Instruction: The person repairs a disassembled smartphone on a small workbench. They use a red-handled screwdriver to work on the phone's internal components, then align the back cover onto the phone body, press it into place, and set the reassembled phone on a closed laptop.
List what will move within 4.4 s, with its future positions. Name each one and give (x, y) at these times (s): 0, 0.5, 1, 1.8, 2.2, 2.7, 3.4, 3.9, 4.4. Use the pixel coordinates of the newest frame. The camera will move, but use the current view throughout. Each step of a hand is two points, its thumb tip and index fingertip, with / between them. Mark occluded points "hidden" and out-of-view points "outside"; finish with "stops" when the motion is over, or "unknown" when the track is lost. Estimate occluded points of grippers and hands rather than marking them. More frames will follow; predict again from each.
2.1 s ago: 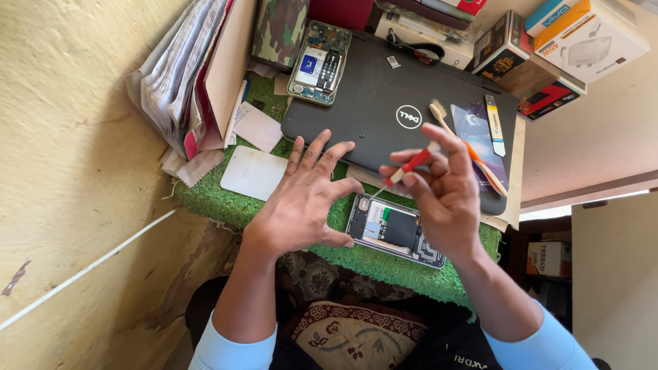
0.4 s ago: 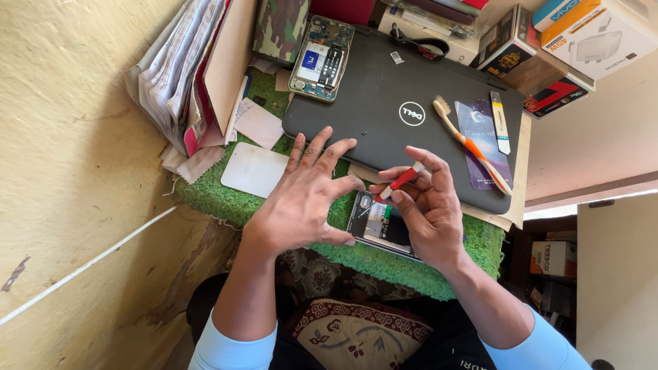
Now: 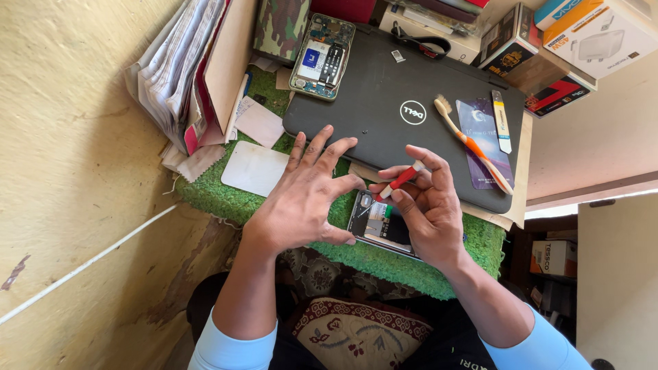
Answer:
red-handled screwdriver: (393, 187) (392, 187) (389, 194) (392, 194) (392, 193) (383, 205) (364, 208) stops
left hand: (351, 246)/(357, 188) (350, 247)/(358, 188) (353, 240)/(358, 190) (357, 218)/(354, 196) (357, 216)/(356, 194) (358, 214)/(356, 193) (349, 208)/(354, 189) (350, 217)/(353, 194) (356, 205)/(355, 194)
right hand: (395, 193)/(408, 150) (394, 194)/(407, 150) (384, 205)/(403, 163) (390, 200)/(410, 159) (388, 201)/(406, 161) (369, 211)/(385, 177) (375, 208)/(359, 196) (371, 211)/(359, 195) (368, 214)/(365, 193)

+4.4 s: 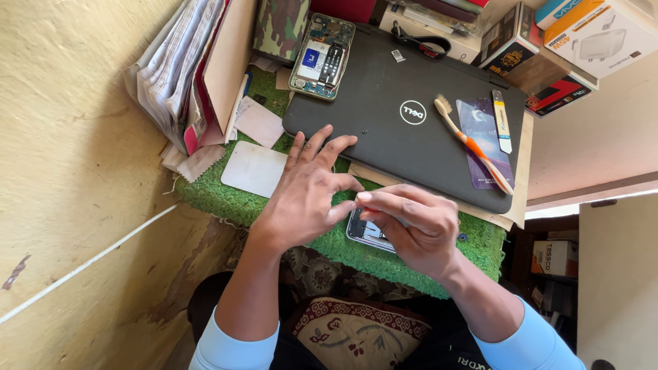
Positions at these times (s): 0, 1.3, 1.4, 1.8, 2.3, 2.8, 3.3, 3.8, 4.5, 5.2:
red-handled screwdriver: (364, 209) (373, 202) (407, 160) (406, 100) (406, 101) (409, 107) (405, 174) (397, 192) stops
left hand: (356, 205)/(355, 194) (352, 211)/(353, 195) (353, 213)/(357, 194) (356, 213)/(358, 193) (355, 213)/(354, 197) (356, 213)/(358, 196) (355, 214)/(356, 197) (356, 215)/(355, 198) (355, 215)/(355, 197) (361, 235)/(354, 197)
right hand: (367, 214)/(364, 193) (375, 204)/(372, 174) (406, 162)/(424, 126) (402, 104)/(434, 61) (401, 106)/(431, 64) (407, 110)/(438, 66) (408, 178)/(424, 137) (396, 197)/(411, 154) (393, 198)/(409, 154) (394, 200)/(414, 156)

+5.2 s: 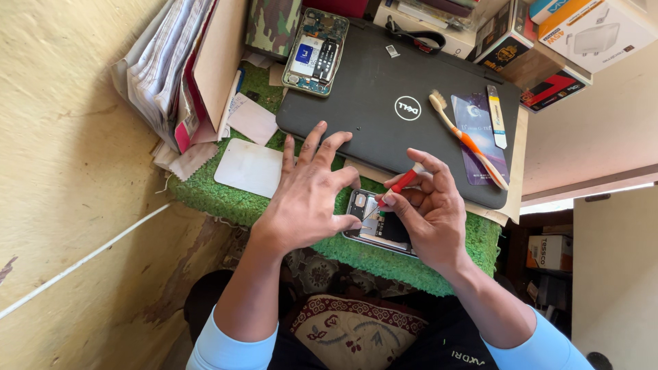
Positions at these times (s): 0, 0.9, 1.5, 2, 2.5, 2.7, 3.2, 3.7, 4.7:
red-handled screwdriver: (393, 191) (380, 216) (372, 217) (365, 224) (367, 223) (366, 220) (362, 217) (363, 221) (366, 225)
left hand: (357, 232)/(350, 194) (349, 227)/(348, 193) (351, 224)/(349, 191) (361, 219)/(347, 193) (351, 221)/(349, 192) (353, 221)/(351, 191) (352, 215)/(347, 194) (364, 219)/(350, 192) (358, 221)/(349, 194)
right hand: (389, 197)/(410, 152) (376, 222)/(386, 192) (382, 225)/(374, 204) (372, 225)/(364, 211) (371, 224)/(367, 209) (370, 230)/(372, 216) (364, 221)/(357, 208) (370, 228)/(364, 216) (381, 229)/(366, 220)

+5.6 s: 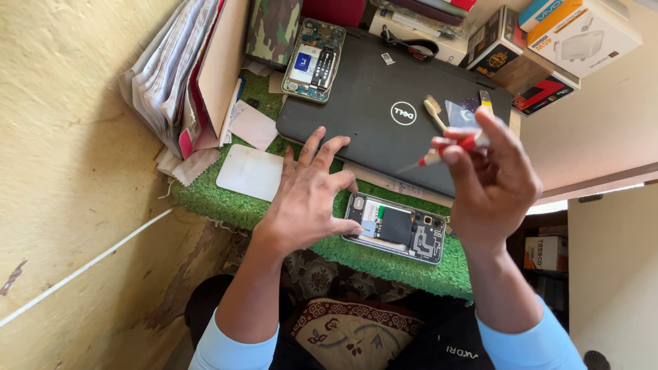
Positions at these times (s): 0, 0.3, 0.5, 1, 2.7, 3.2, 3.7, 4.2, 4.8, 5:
red-handled screwdriver: (438, 154) (413, 94) (398, 98) (391, 105) (396, 172) (395, 172) (389, 177) (384, 179) stops
right hand: (452, 147)/(478, 115) (423, 83)/(447, 44) (401, 89)/(420, 52) (397, 97)/(411, 63) (403, 166)/(411, 133) (402, 166)/(411, 133) (374, 181)/(389, 147) (370, 185)/(375, 157) (378, 180)/(375, 162) (370, 186)/(375, 163)

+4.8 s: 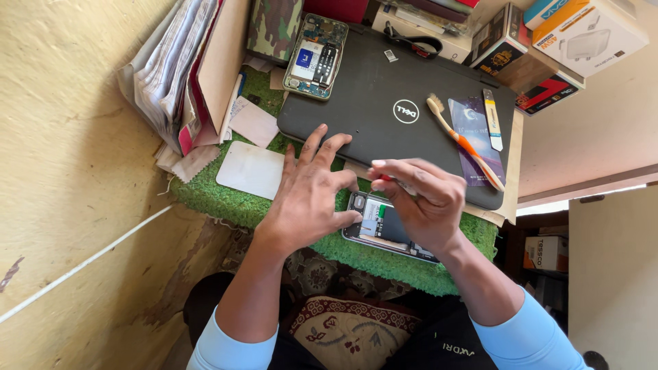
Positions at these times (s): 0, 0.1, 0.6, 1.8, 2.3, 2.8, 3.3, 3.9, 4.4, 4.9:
red-handled screwdriver: (383, 178) (384, 182) (381, 179) (382, 181) (376, 184) (377, 180) (376, 183) (422, 120) (389, 104) (392, 105)
left hand: (358, 224)/(349, 195) (358, 223)/(350, 195) (357, 223)/(349, 194) (358, 223)/(349, 194) (358, 223)/(349, 193) (358, 223)/(351, 191) (357, 223)/(349, 195) (357, 255)/(368, 205) (348, 253)/(372, 205) (349, 252)/(373, 203)
right hand: (379, 178)/(376, 160) (372, 184)/(377, 161) (381, 183)/(380, 162) (367, 189)/(377, 161) (372, 188)/(375, 168) (380, 187)/(374, 165) (381, 183)/(375, 165) (426, 117)/(448, 80) (392, 101)/(408, 65) (396, 102)/(413, 65)

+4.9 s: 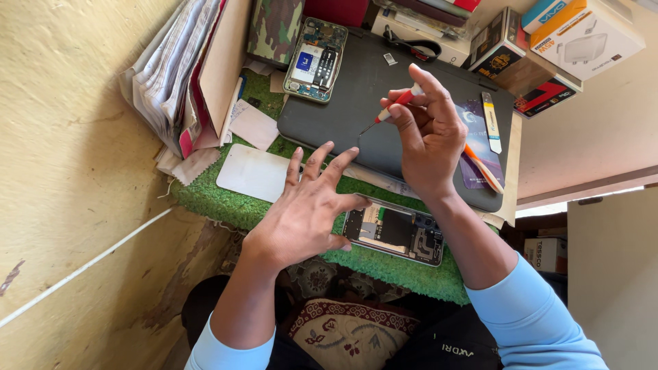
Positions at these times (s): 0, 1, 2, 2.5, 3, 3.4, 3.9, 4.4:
red-handled screwdriver: (392, 108) (389, 207) (388, 212) (363, 225) (373, 210) (365, 215) stops
left hand: (349, 255)/(373, 206) (346, 252)/(371, 202) (346, 253)/(370, 203) (345, 250)/(368, 195) (342, 237)/(345, 183) (357, 307)/(356, 291) (358, 261)/(354, 261) (356, 277)/(352, 274)
right hand: (395, 105)/(413, 69) (399, 206)/(407, 169) (394, 214)/(408, 178) (369, 229)/(358, 208) (372, 208)/(367, 188) (363, 217)/(360, 199) (353, 233)/(356, 202) (360, 219)/(356, 199)

